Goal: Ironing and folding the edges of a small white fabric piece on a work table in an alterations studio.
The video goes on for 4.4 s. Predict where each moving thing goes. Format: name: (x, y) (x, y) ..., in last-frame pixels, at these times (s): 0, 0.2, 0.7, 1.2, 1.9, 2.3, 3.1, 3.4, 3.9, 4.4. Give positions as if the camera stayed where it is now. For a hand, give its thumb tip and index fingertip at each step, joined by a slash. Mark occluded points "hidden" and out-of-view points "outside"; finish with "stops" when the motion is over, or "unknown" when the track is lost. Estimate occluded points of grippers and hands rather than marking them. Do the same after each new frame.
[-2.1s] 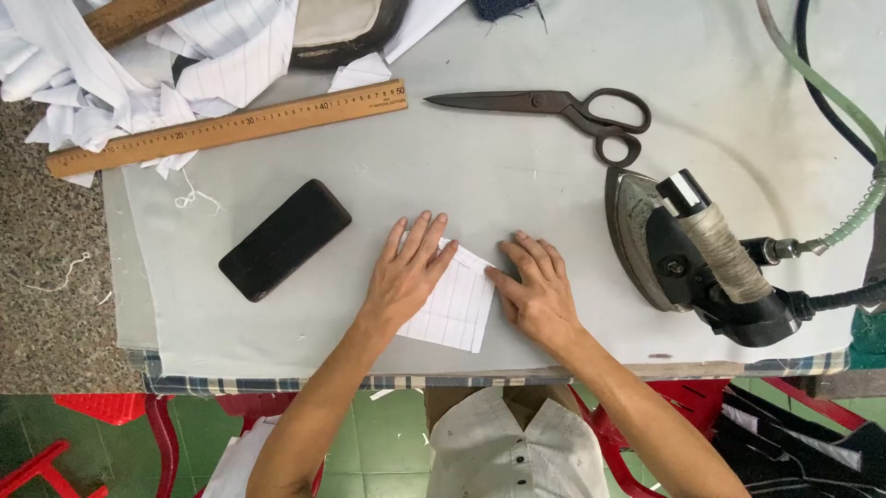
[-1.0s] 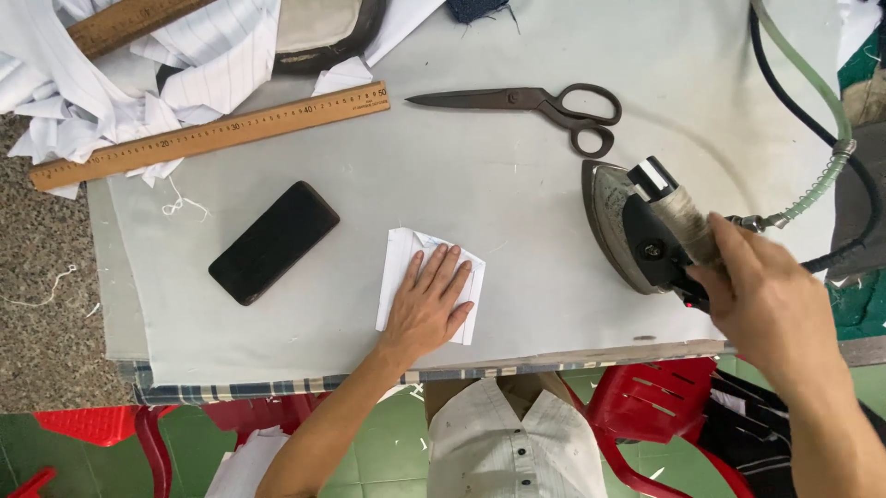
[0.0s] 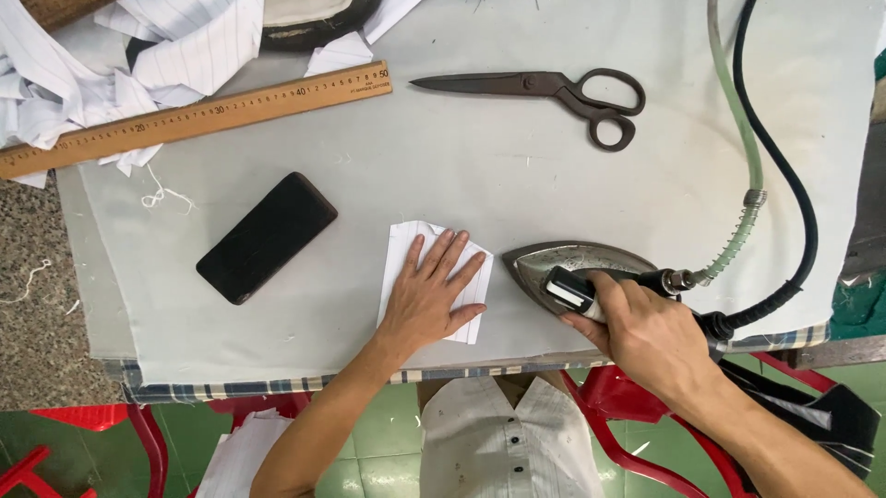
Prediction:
steam iron with hose: (602, 290) (591, 286) (585, 283) (582, 280) (569, 272) (569, 269) (551, 261) (533, 248) (516, 241) (526, 244)
left hand: (488, 306)/(486, 254) (488, 306)/(486, 254) (484, 303)/(482, 253) (483, 300)/(482, 252) (471, 293)/(463, 243) (468, 290)/(457, 239) (464, 285)/(449, 233) (462, 283)/(447, 233) (291, 243)/(229, 207) (297, 254)/(249, 220)
right hand: (573, 317)/(596, 277) (557, 313)/(578, 273) (548, 310)/(569, 270) (546, 306)/(568, 267) (537, 298)/(558, 262) (537, 296)/(556, 258) (518, 286)/(539, 248) (502, 271)/(521, 231) (477, 256)/(520, 229) (486, 237)/(530, 220)

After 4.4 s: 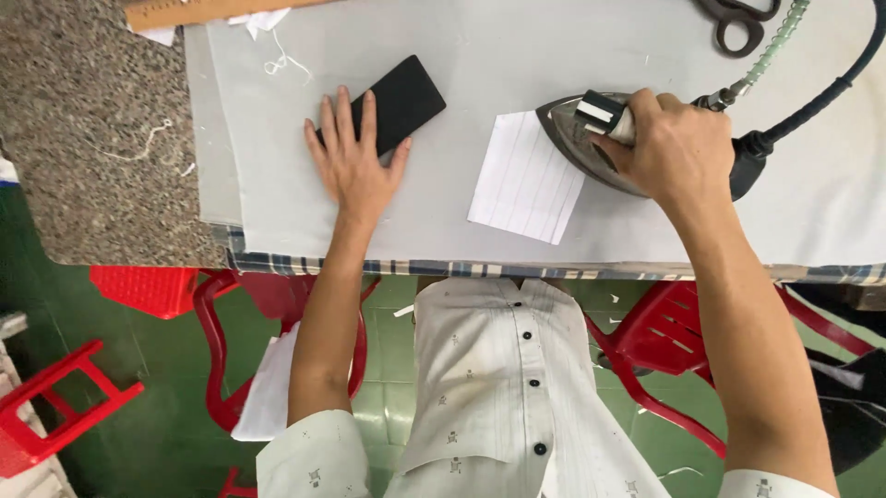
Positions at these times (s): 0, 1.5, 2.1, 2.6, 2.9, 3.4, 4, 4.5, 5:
small white striped fabric pocket piece: (529, 176) (529, 176) (529, 176) (529, 176) (529, 176) (529, 176) (528, 177) (616, 206) (611, 210)
steam iron with hose: (637, 141) (625, 139) (628, 138) (765, 170) (779, 165) (771, 165) (756, 153) stops
black rectangular block: (383, 115) (394, 140) (470, 109) (553, 129) (546, 126) (422, 59) stops
left hand: (407, 134)/(369, 93) (424, 155)/(394, 123) (489, 140)/(492, 73) (549, 160)/(593, 111) (514, 141)/(585, 106) (455, 139)/(433, 111) (487, 198)/(472, 206) (625, 249)/(615, 257) (617, 260)/(610, 262)
right hand: (595, 134)/(646, 117) (613, 146)/(619, 96) (608, 150)/(631, 121) (777, 164)/(825, 116) (829, 219)/(847, 181) (779, 166)/(827, 120) (757, 142)/(802, 115) (760, 141)/(813, 113) (757, 146)/(809, 110)

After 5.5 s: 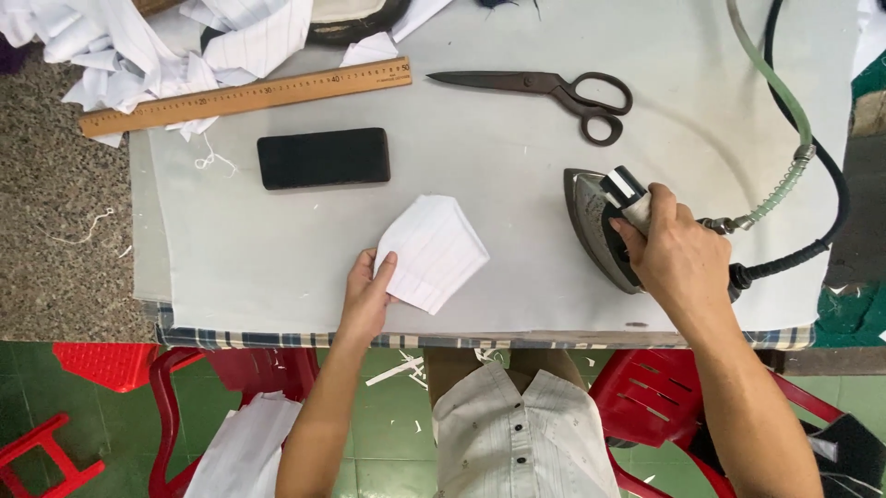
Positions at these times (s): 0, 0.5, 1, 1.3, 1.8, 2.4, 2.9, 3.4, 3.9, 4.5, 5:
small white striped fabric pocket piece: (432, 255) (385, 281) (389, 278) (387, 276) (384, 277) stops
steam iron with hose: (637, 232) (632, 244) (608, 249) (568, 245) (560, 212) (576, 217) stops
black rectangular block: (324, 158) (324, 158) (324, 158) (324, 158) (303, 134) stops
left hand: (391, 255)/(393, 252) (351, 274)/(331, 247) (403, 291)/(396, 248) (401, 286)/(394, 243) (374, 182)/(356, 148) (413, 242)/(402, 241) (378, 252)/(380, 228) (393, 272)/(381, 258) (338, 237)/(336, 236) (420, 295)/(411, 253) (422, 294)/(415, 254)
right hand: (617, 222)/(659, 199) (614, 217)/(658, 222) (591, 228)/(633, 222) (543, 237)/(584, 214) (526, 199)/(555, 172) (425, 255)/(429, 246) (428, 263)/(422, 256) (430, 271)/(419, 254) (431, 271)/(421, 254) (500, 268)/(504, 238) (570, 231)/(592, 180)

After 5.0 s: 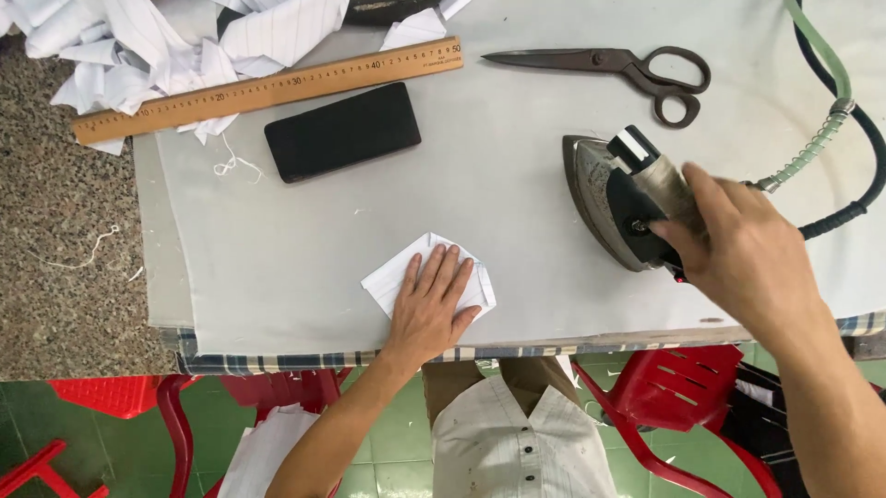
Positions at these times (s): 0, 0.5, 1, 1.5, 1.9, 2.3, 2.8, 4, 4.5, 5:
steam iron with hose: (658, 208) (630, 238) (633, 243) (616, 285) (590, 289) (573, 282) (581, 280) (566, 271) (564, 267) (550, 259)
left hand: (480, 304)/(469, 260) (482, 309)/(467, 260) (481, 319)/(469, 264) (488, 312)/(476, 259) (491, 311)/(477, 257) (492, 309)/(478, 256) (486, 306)/(475, 257) (476, 300)/(466, 253) (474, 296)/(460, 248) (465, 292)/(441, 243)
right hand: (664, 229)/(691, 170) (628, 282)/(656, 229) (612, 238)/(639, 205) (584, 305)/(605, 266) (557, 313)/(576, 272) (539, 303)/(554, 265) (551, 301)/(566, 264) (530, 292)/(544, 256) (531, 292)/(542, 255) (525, 302)/(527, 265)

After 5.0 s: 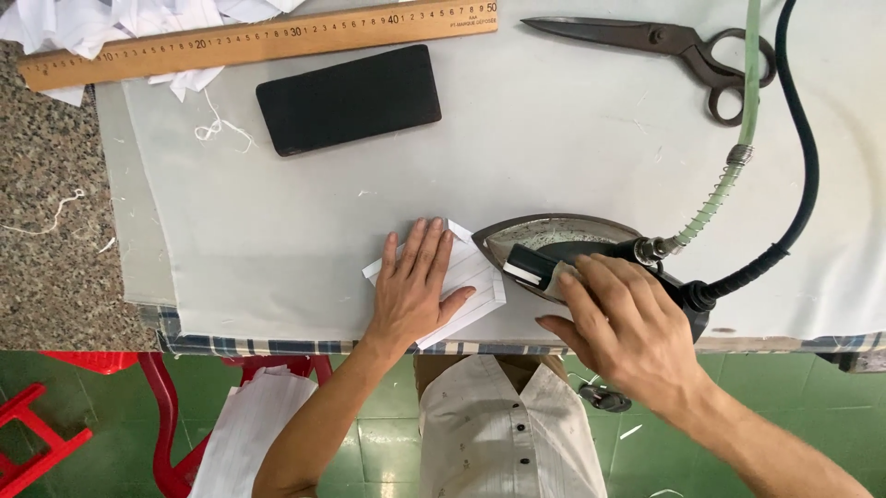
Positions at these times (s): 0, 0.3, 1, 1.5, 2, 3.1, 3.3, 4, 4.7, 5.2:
steam iron with hose: (579, 267) (579, 269) (580, 265) (572, 258) (565, 253) (553, 249) (552, 248) (554, 252) (554, 254) (550, 247)
black rectangular block: (349, 100) (349, 100) (349, 100) (349, 100) (349, 100) (349, 100) (352, 102) (267, 207) (265, 214) (339, 220)
left hand: (475, 286)/(453, 233) (489, 292)/(477, 237) (472, 286)/(458, 228) (469, 281)/(452, 227) (470, 280)/(449, 225) (272, 130)/(219, 100) (403, 149)/(366, 84) (304, 212)/(244, 192) (310, 210)/(241, 187) (376, 239)/(349, 194)
right hand: (547, 312)/(555, 275) (606, 339)/(618, 305) (534, 301)/(561, 249) (525, 292)/(551, 241) (517, 286)/(545, 236) (514, 261)/(545, 233) (512, 263)/(544, 231) (510, 273)/(530, 220) (508, 276)/(533, 227) (522, 266)/(543, 242)

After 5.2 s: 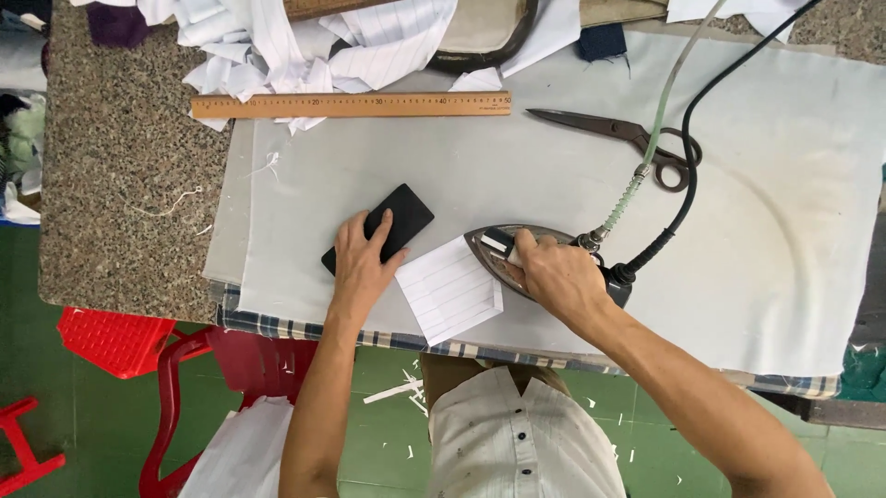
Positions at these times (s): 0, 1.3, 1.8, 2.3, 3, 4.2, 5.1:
steam iron with hose: (537, 263) (636, 281) (652, 267) (682, 251) (682, 251) (682, 251) (565, 277)
black rectangular block: (379, 230) (460, 235) (383, 168) stops
left hand: (404, 249)/(390, 212) (432, 247)/(482, 222) (463, 247)/(464, 229) (473, 275)/(469, 239) (465, 269)/(458, 266) (463, 268)/(443, 266) (473, 265)/(480, 241)
right hand: (514, 270)/(531, 252) (680, 330)/(660, 285) (651, 259)/(679, 233) (530, 279)/(536, 262) (482, 285)/(493, 269) (626, 238)/(648, 219) (542, 290)/(548, 256)

